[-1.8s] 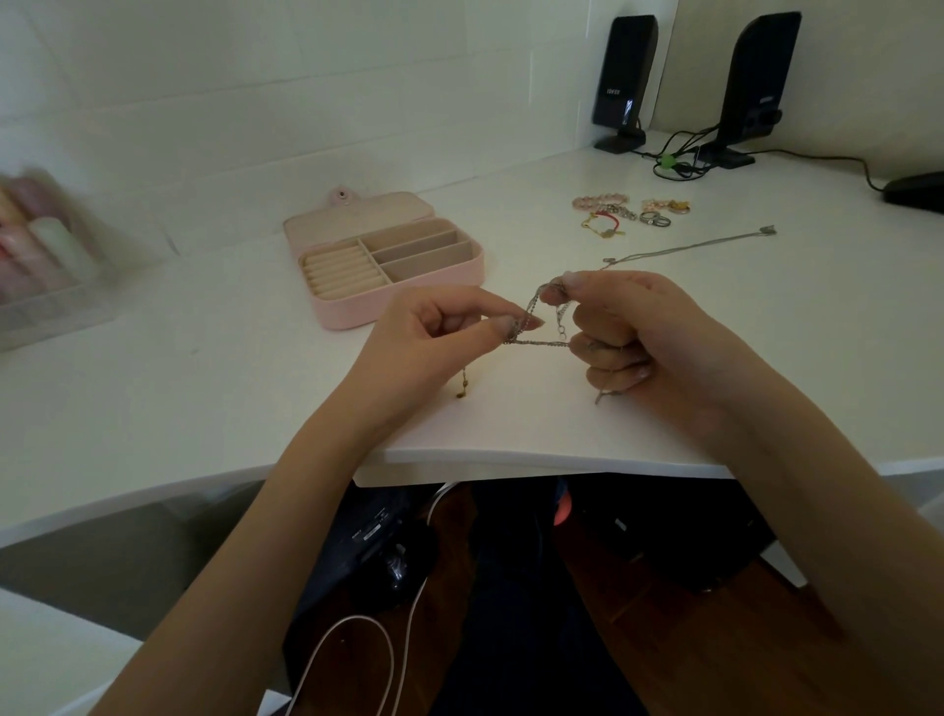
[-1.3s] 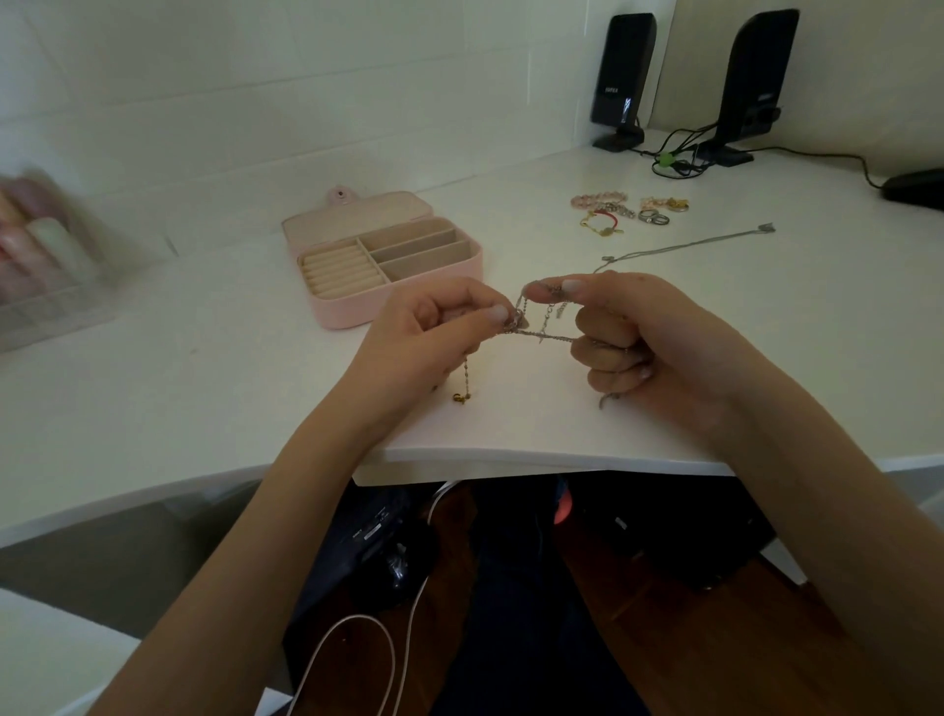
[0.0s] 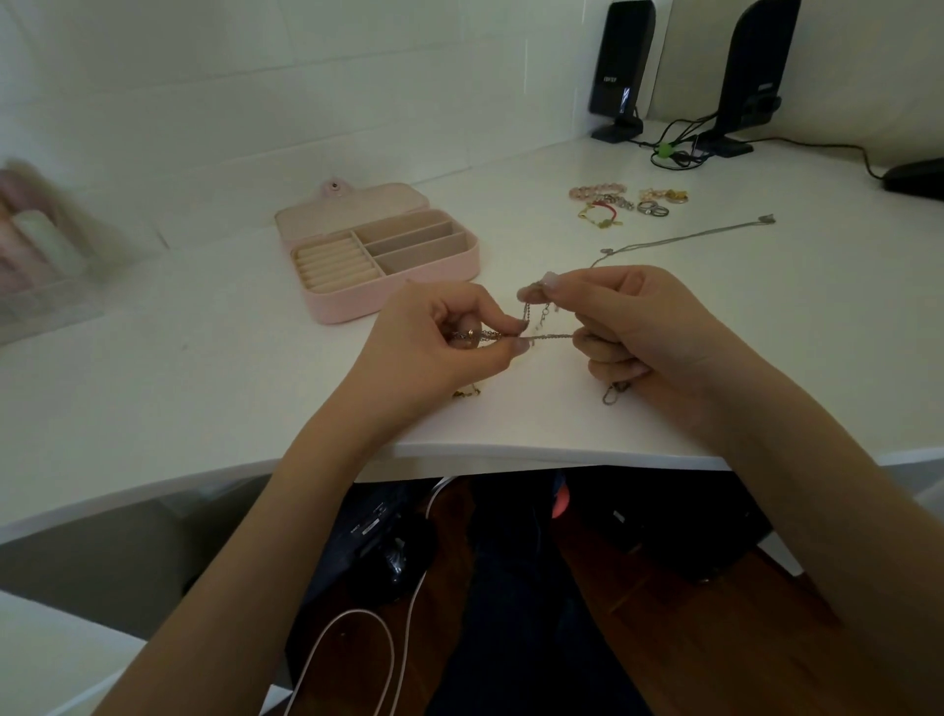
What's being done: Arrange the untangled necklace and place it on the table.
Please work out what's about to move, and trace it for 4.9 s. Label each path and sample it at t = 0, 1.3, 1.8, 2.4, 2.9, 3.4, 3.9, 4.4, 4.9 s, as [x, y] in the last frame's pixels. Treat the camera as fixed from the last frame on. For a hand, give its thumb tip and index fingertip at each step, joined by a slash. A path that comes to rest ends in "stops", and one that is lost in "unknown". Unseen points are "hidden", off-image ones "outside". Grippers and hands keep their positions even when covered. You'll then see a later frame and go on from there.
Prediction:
silver multi-strand necklace: [543, 328] [540, 289] [551, 291] [556, 302] [562, 298] [573, 281] [579, 282] [623, 310] [639, 342]
tangled bunch of necklaces: [466, 387] [440, 365] [434, 363] [443, 350] [434, 362] [453, 320] [415, 330] [378, 354] [366, 341]
left hand: [526, 341]/[519, 339] [444, 283]/[452, 304] [443, 275]/[465, 302] [471, 283]/[467, 312] [429, 281]/[428, 312] [441, 230]/[462, 345] [388, 251]/[407, 259] [341, 240]/[347, 308] [383, 284]/[388, 304]
right hand: [541, 278]/[523, 299] [585, 248]/[590, 263] [609, 240]/[609, 267] [649, 238]/[651, 259] [646, 232]/[633, 256] [650, 229]/[644, 255] [651, 234]/[645, 256] [718, 217]/[703, 245] [622, 216]/[607, 244]

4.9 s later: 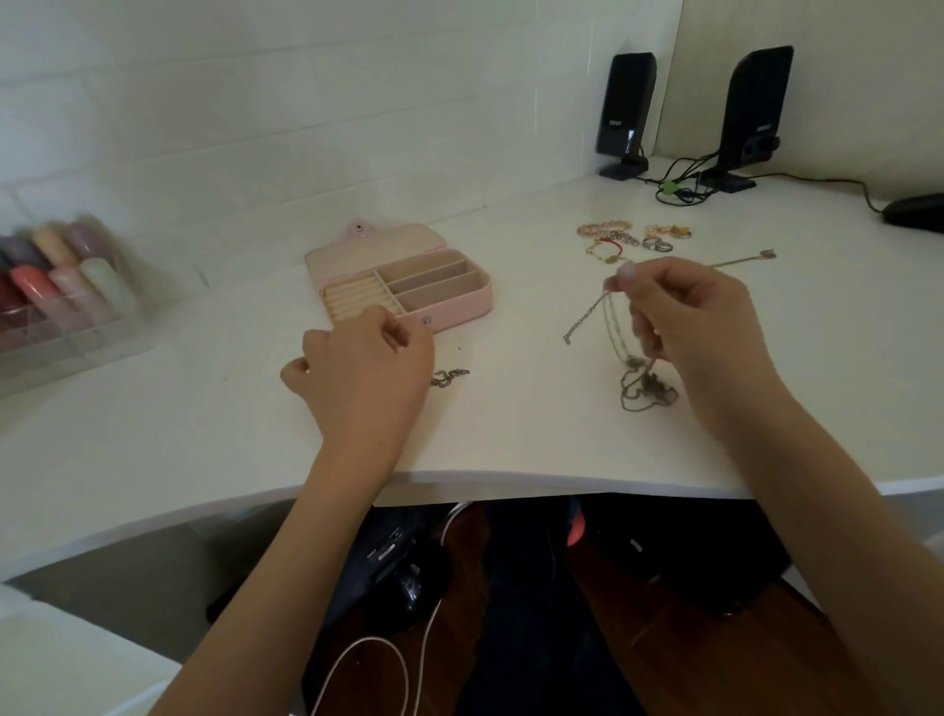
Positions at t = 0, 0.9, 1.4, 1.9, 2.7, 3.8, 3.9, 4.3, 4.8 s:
silver multi-strand necklace: [640, 376] [637, 374] [638, 355] [604, 380] [635, 388] [627, 411] [627, 411] [612, 390] [611, 389]
left hand: [404, 323]/[408, 340] [610, 353]/[644, 307] [624, 318]/[653, 316] [606, 309]/[627, 329] [652, 341]/[664, 350] [649, 382]/[635, 353] [645, 381]/[631, 358] [591, 332]/[586, 329] [613, 323]/[601, 314]
right hand: [620, 262]/[608, 286] [632, 355]/[640, 342] [662, 319]/[663, 264] [696, 334]/[668, 335] [639, 355]/[637, 351] [663, 369]/[643, 349] [656, 373]/[634, 351] [668, 333]/[655, 302] [619, 287]/[590, 284]

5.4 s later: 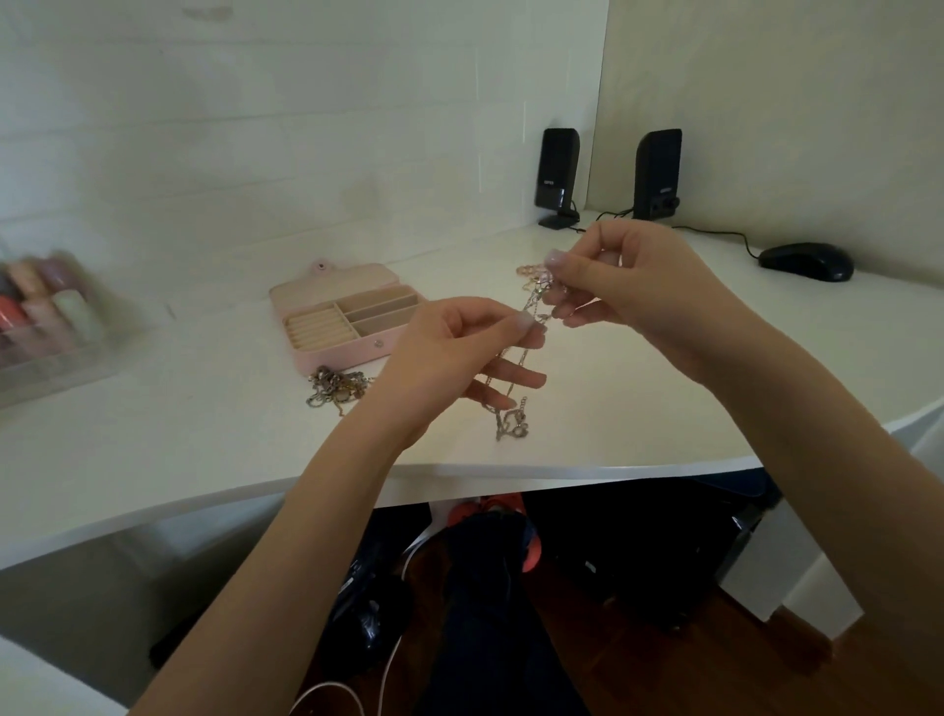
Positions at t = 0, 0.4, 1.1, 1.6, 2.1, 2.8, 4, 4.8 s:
silver multi-strand necklace: [519, 359] [546, 336] [571, 326] [583, 328] [605, 292] [671, 294] [641, 315] [642, 310]
left hand: [530, 315]/[540, 331] [550, 286]/[562, 300] [553, 251]/[552, 293] [587, 271]/[522, 262] [523, 330]/[531, 322] [550, 259]/[573, 265] [574, 328]/[552, 329] [600, 361]/[589, 327]
right hand: [542, 259]/[554, 276] [571, 235]/[557, 230] [590, 211]/[593, 233] [587, 209]/[588, 227] [685, 160]/[673, 174] [726, 234]/[708, 244] [707, 280]/[703, 284] [717, 296]/[695, 285]

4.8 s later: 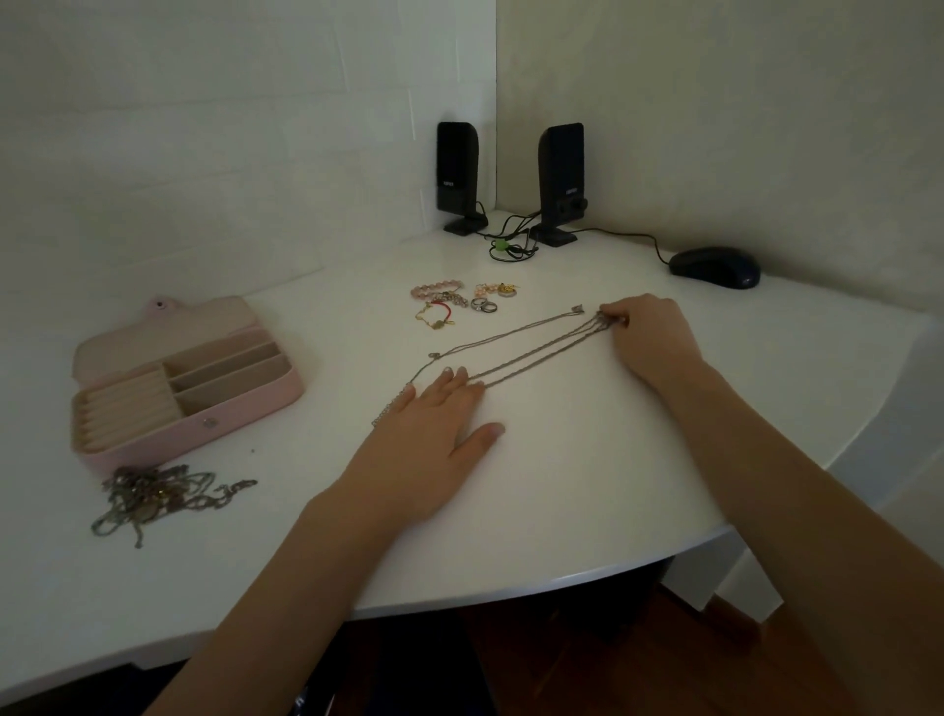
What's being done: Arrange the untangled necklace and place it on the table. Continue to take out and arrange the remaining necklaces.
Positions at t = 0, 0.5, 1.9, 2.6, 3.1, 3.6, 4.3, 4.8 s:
silver multi-strand necklace: [540, 351] [501, 366] stops
tangled bunch of necklaces: [156, 496] [156, 496] [133, 514] [141, 512] [112, 522] [112, 537] [125, 540] [111, 545]
left hand: [494, 418]/[484, 370] [389, 448]/[360, 397] outside [5, 430]/[27, 424] [95, 400]/[106, 401] [83, 389]/[56, 395] [136, 426]/[119, 420] [91, 404]/[89, 412]
right hand: [627, 316]/[605, 302] [556, 324]/[527, 272] [55, 445]/[73, 419] [94, 292]/[82, 313] outside [86, 314]/[132, 333] [44, 359]/[96, 394] [49, 381]/[93, 420]

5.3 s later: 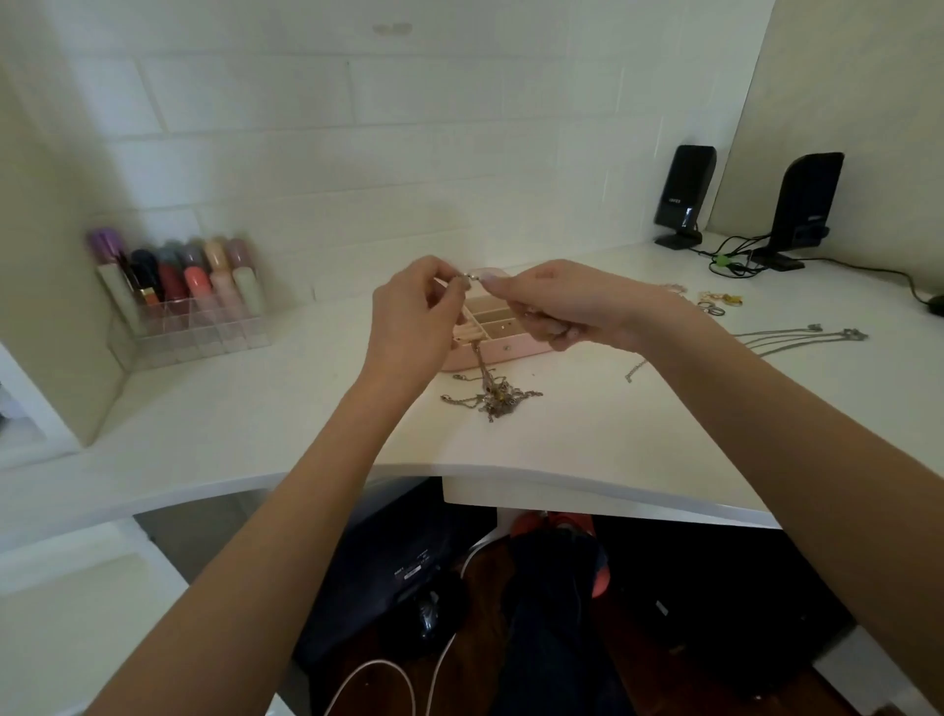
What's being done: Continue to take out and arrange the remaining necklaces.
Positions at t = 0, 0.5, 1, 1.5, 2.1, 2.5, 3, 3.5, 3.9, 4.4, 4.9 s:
thin gold necklace: [470, 281] [466, 264] [463, 265] [480, 289] [464, 303] [495, 284] [713, 308] [822, 363] [832, 372] [846, 366] [846, 366]
left hand: [458, 279]/[466, 288] [458, 259]/[455, 282] [443, 251]/[448, 296] [442, 263]/[461, 332] [452, 286]/[503, 315] [518, 317]/[544, 319] [692, 332]/[702, 363] [801, 365]/[799, 369] [813, 370]/[800, 385] [638, 377]/[632, 361] [486, 397]/[490, 405]
right hand: [474, 278]/[533, 305] [484, 279]/[512, 307] [489, 252]/[500, 290] [521, 248]/[523, 278] [478, 314]/[470, 303] [522, 229]/[515, 227] [802, 255]/[798, 253] [906, 339]/[905, 337] [929, 331]/[917, 329] [777, 336]/[757, 315] [508, 398]/[503, 392]

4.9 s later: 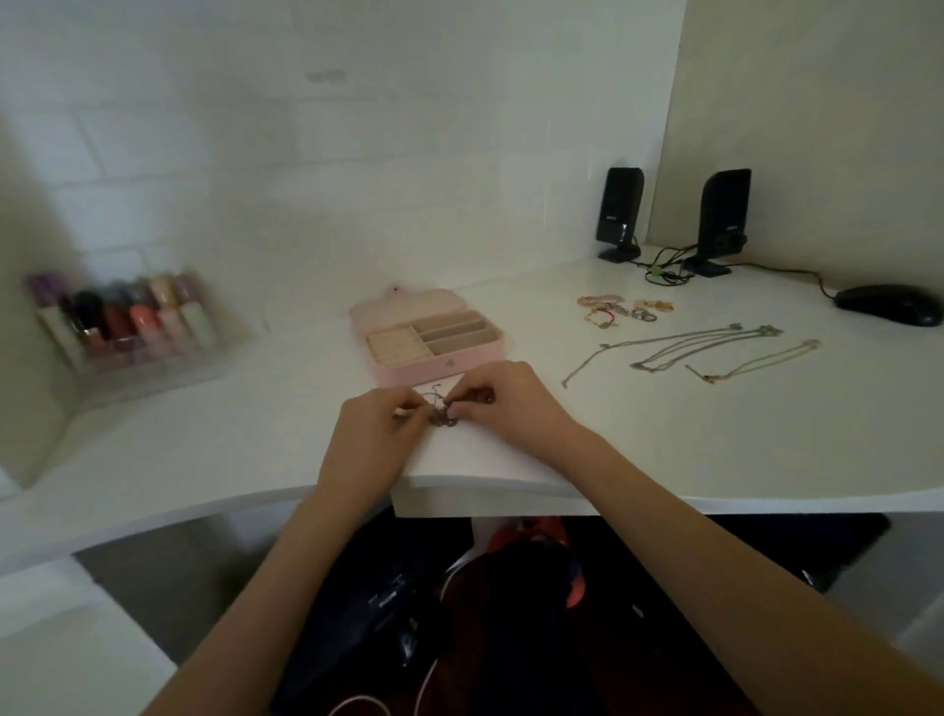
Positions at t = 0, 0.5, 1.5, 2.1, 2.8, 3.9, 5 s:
tangled bunch of necklaces: [441, 413] [425, 408] [416, 414] [416, 414] [416, 414] [416, 414] hidden
thin chain with dark pendant: hidden [446, 356] [435, 330] [453, 321] [478, 329] [466, 341] [488, 343]
left hand: [428, 410]/[431, 417] [395, 371]/[390, 363] [397, 327]/[392, 333] [409, 362]/[394, 373] [370, 362]/[360, 372] [456, 335]/[467, 345] [477, 389]/[478, 391]
right hand: [450, 410]/[445, 404] [440, 318]/[431, 317] [452, 293]/[447, 306] [471, 267]/[462, 282] [516, 246]/[503, 264] [480, 326]/[464, 329] [512, 277]/[495, 270]

